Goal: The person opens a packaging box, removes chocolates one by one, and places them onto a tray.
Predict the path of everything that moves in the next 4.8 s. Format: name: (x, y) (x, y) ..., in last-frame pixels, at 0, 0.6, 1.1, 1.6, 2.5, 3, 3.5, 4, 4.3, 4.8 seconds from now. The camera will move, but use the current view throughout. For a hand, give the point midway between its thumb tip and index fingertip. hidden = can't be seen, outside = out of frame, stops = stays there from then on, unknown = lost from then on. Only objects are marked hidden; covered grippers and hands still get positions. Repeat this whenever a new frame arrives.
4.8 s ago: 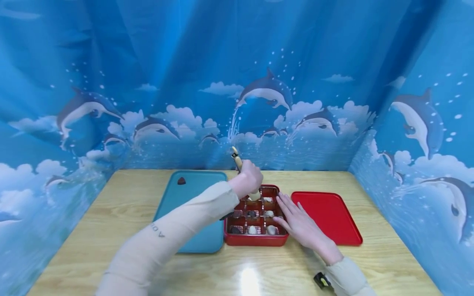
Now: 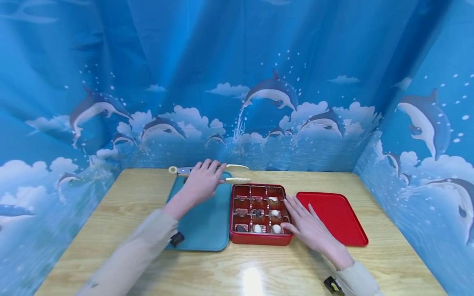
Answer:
cream-tipped metal tongs: (210, 173) (243, 168) (260, 168) (273, 171) (272, 170) (274, 172) (257, 165) (228, 164) (209, 162) (186, 165)
white heart-shaped chocolate: (273, 199) (273, 199) (273, 199) hidden hidden (275, 197) (273, 191) (260, 184) (245, 177) (218, 176)
left hand: (225, 172) (255, 172) (266, 176) (275, 180) (275, 181) (275, 182) (264, 173) (239, 169) (222, 167) (200, 168)

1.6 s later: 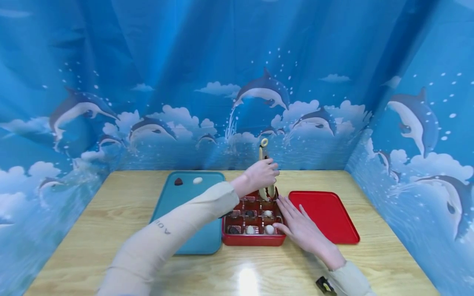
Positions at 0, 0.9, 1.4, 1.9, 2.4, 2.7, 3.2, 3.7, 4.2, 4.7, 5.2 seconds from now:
cream-tipped metal tongs: (265, 171) (264, 170) (266, 172) (249, 166) (220, 165) (199, 164) (176, 166) (186, 168) (185, 172) (180, 173) (172, 184)
white heart-shaped chocolate: hidden hidden (267, 198) (265, 192) (252, 185) (237, 178) (209, 178) (213, 180) stops
left hand: (268, 180) (267, 181) (268, 182) (257, 173) (231, 169) (213, 168) (190, 170) (196, 169) (196, 172) (192, 170) (187, 180)

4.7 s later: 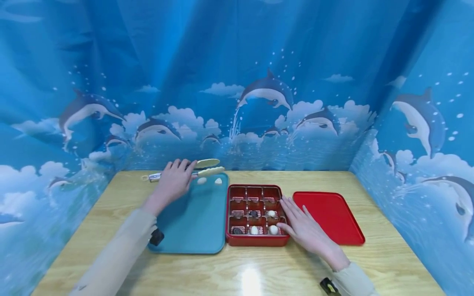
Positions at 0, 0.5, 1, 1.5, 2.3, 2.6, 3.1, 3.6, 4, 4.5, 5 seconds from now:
cream-tipped metal tongs: (184, 173) (177, 184) (196, 184) (214, 182) (227, 185) (225, 187) (211, 187) (204, 191) (183, 192) (140, 196) (139, 195)
brown rectangular chocolate: (238, 215) (238, 215) (238, 215) (238, 215) (238, 215) (239, 214) (242, 205) (242, 199) (225, 194) (197, 197) (197, 197)
left hand: (196, 170) (192, 180) (212, 187) (225, 192) (230, 197) (229, 199) (225, 194) (220, 195) (201, 193) (161, 192) (159, 192)

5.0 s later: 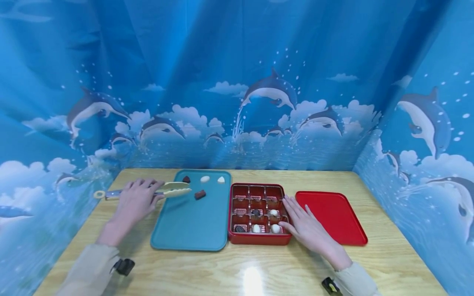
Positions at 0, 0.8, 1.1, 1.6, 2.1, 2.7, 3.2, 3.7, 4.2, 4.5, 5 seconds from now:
cream-tipped metal tongs: (143, 192) (166, 190) (160, 191) (145, 200) (141, 197) (146, 196) (146, 199) (145, 193) (145, 194) (144, 192) (179, 181)
brown rectangular chocolate: (200, 195) (200, 194) (198, 190) (185, 195) (185, 194) (182, 192) stops
left hand: (163, 189) (180, 192) (175, 190) (161, 199) (156, 195) (163, 194) (162, 196) (159, 190) (160, 192) (162, 189) (197, 180)

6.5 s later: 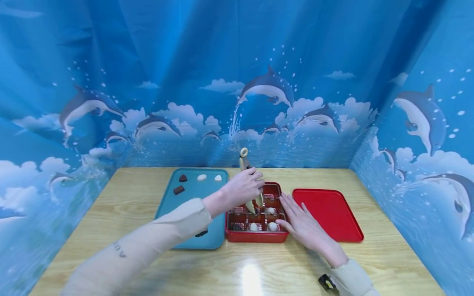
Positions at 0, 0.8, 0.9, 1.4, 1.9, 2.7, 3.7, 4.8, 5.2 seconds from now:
cream-tipped metal tongs: (250, 181) (243, 180) (240, 180) (223, 183) (209, 179) (156, 175) (162, 175) (225, 180) (246, 179)
dark rounded chocolate: (256, 210) (255, 206) (254, 205) (252, 202) (246, 192) (194, 182) (199, 190) stops
left hand: (252, 192) (248, 189) (246, 188) (235, 189) (223, 183) (174, 176) (179, 177) (239, 182) (257, 183)

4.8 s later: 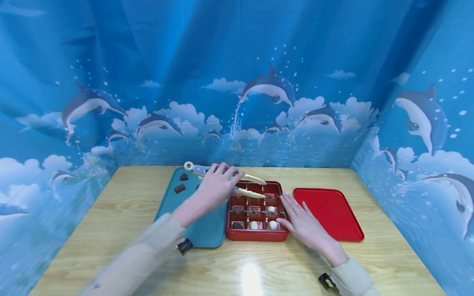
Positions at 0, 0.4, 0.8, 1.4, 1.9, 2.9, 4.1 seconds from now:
cream-tipped metal tongs: (226, 178) (247, 178) (257, 181) (270, 184) (266, 184) (242, 178) (181, 170)
white round chocolate: (271, 210) (271, 210) (271, 210) (272, 209) (273, 209) (272, 199) (216, 181)
left hand: (240, 181) (258, 182) (264, 188) (276, 193) (272, 193) (254, 184) (196, 173)

